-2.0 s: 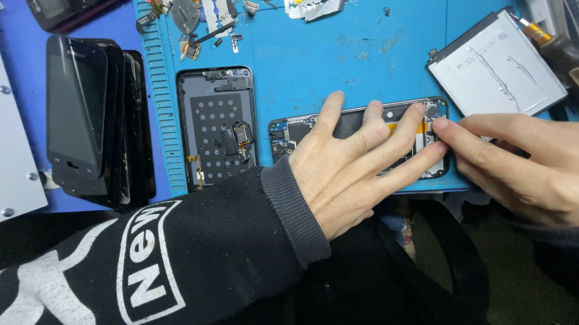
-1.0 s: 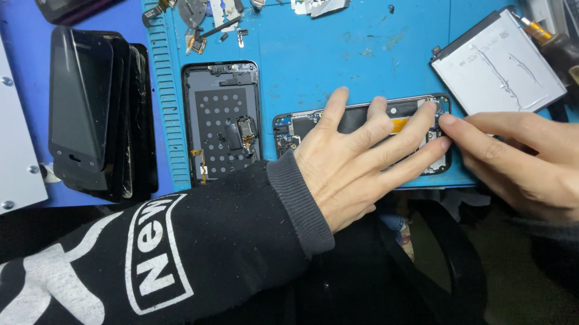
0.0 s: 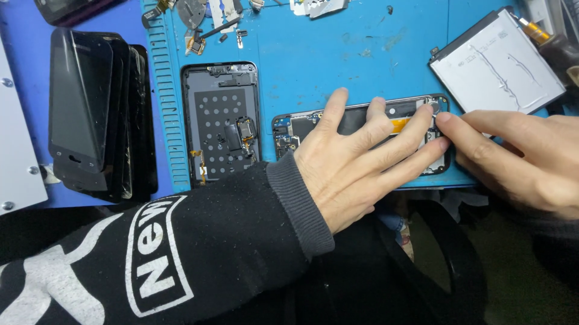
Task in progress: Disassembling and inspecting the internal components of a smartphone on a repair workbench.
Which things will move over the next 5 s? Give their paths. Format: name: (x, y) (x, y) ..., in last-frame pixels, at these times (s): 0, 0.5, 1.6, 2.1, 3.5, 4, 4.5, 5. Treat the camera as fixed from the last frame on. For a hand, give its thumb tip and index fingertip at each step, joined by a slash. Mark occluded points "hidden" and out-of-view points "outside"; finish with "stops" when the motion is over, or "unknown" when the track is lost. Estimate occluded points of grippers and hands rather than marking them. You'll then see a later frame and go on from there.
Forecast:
opened smartphone body with black foil flap: (362, 139) (362, 139) (369, 143) (370, 139) (377, 170) stops
left hand: (388, 180)/(444, 136) (389, 175)/(441, 136) (390, 179)/(453, 142) (380, 196)/(457, 137) outside unknown
right hand: (463, 147)/(444, 123) (487, 154)/(451, 123) (484, 156)/(450, 123) (501, 156)/(460, 116) (526, 148)/(518, 117) (521, 109)/(515, 86) (339, 146)/(292, 105) (274, 147)/(230, 97)

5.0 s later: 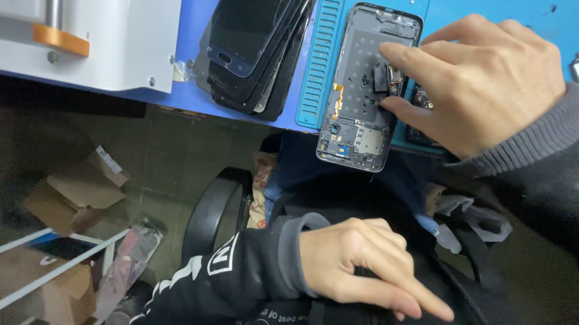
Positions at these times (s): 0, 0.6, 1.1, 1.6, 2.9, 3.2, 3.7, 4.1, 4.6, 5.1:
opened smartphone body with black foil flap: (422, 125) (422, 125) (422, 125) (422, 125) (422, 125) (422, 125) (422, 125) (422, 125) (491, 118) (483, 119)
small black speaker module: (389, 79) (441, 37) (515, 122) (490, 116) (569, 118) (532, 152) (527, 219) (552, 191) (545, 150) (533, 154)
left hand: (395, 314)/(419, 314) (399, 292)/(419, 282) (465, 193)/(496, 80) (487, 146)/(544, 99) (368, 88)/(406, 68) (428, 128)/(453, 107) (551, 221)/(566, 199) outside (525, 162)/(563, 85) (513, 168)/(552, 89)
right hand: (395, 102)/(390, 45) (463, 64)/(456, 50) (546, 124)/(539, 108) (531, 118)/(504, 96) outside (567, 153)/(568, 131) (512, 235)/(514, 212) outside (572, 147)/outside (554, 151)/(557, 126)

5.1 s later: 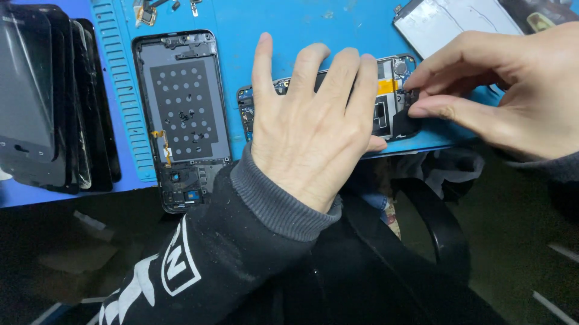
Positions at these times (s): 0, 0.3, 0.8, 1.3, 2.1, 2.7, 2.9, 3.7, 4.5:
opened smartphone body with black foil flap: (329, 104) (329, 103) (327, 104) (318, 102) (314, 103) (319, 101) (323, 98) (324, 109) (328, 105)
small black speaker module: (406, 116) (403, 115) (398, 114) hidden hidden hidden hidden (395, 106) (396, 107)
left hand: (380, 147)/(365, 55) (378, 146)/(362, 57) (376, 143)/(361, 55) (379, 107)/(391, 58) (383, 101)/(377, 90) (380, 118)/(369, 90) (392, 122)/(391, 68) (382, 159)/(381, 128) (392, 159)/(394, 115)
right hand: (421, 109)/(415, 77) (421, 115)/(408, 76) (415, 122)/(408, 85) (419, 135)/(400, 112) (420, 146)/(398, 117) (424, 137)/(402, 107) (426, 135)/(404, 105) (441, 133)/(410, 98) (423, 124)/(400, 84)

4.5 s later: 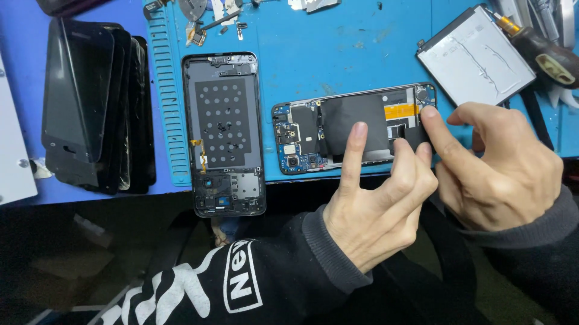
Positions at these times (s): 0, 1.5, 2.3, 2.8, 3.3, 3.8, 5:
opened smartphone body with black foil flap: (355, 127) (353, 124) (349, 135) (340, 134) (344, 128) (345, 124) (347, 137)
small black speaker module: (417, 133) (418, 131) (421, 133) (430, 121) (426, 119) (426, 117) hidden
left hand: (413, 184)/(419, 143) (400, 189)/(418, 153) (406, 200)/(424, 170) (403, 195)/(406, 163) (400, 212)/(414, 178) (339, 195)/(369, 169) (327, 218)/(312, 156)
right hand: (441, 150)/(424, 112) (438, 148)/(423, 107) (462, 151)/(425, 115) (483, 163)/(437, 132) (448, 161)/(423, 127) (460, 159)/(425, 122) (454, 159)/(427, 130)

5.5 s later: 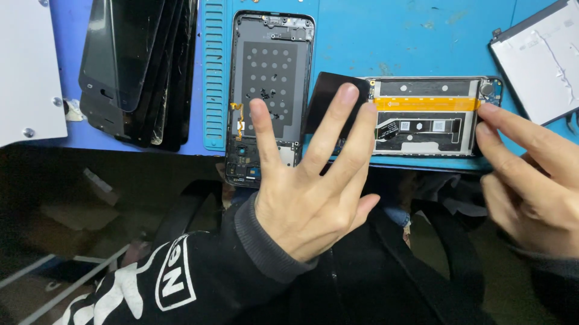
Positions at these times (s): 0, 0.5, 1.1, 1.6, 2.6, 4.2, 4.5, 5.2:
left hand: (364, 199)/(357, 144) (365, 187)/(363, 141) (353, 179)/(349, 152) (344, 175)/(354, 160) (338, 196)/(345, 179) (362, 262)/(352, 255) (366, 260)/(357, 256) (375, 261)/(360, 254)

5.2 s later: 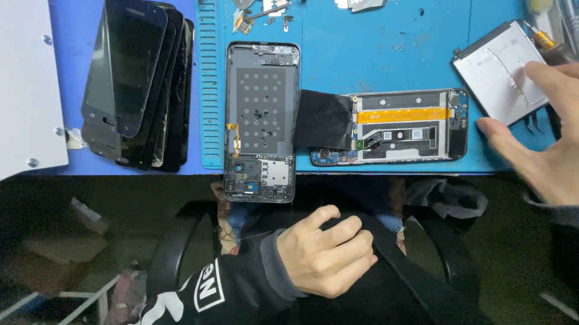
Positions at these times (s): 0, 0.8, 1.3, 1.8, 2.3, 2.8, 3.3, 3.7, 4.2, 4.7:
opened smartphone body with black foil flap: (389, 127) (389, 133) (392, 134) (399, 135) (398, 136) (398, 120) (403, 78) (291, 69) (277, 73) (285, 73)
left hand: (373, 258)/(358, 252) (369, 251)/(376, 237) (324, 226)/(351, 202) (331, 230)/(338, 218) (332, 239)/(347, 222) (333, 249)/(360, 227) (323, 253)/(346, 234) (316, 257)/(337, 236) (327, 258)/(347, 246) (352, 273)/(380, 268)
right hand: (486, 130)/(523, 71) (403, 165)/(396, 82) (405, 164)/(410, 86) (407, 168)/(414, 90) (404, 164)/(397, 78) (400, 157)/(382, 67) (408, 129)/(394, 20) (310, 115)/(269, 11) (296, 115)/(252, 22) (529, 15)/(525, 18)

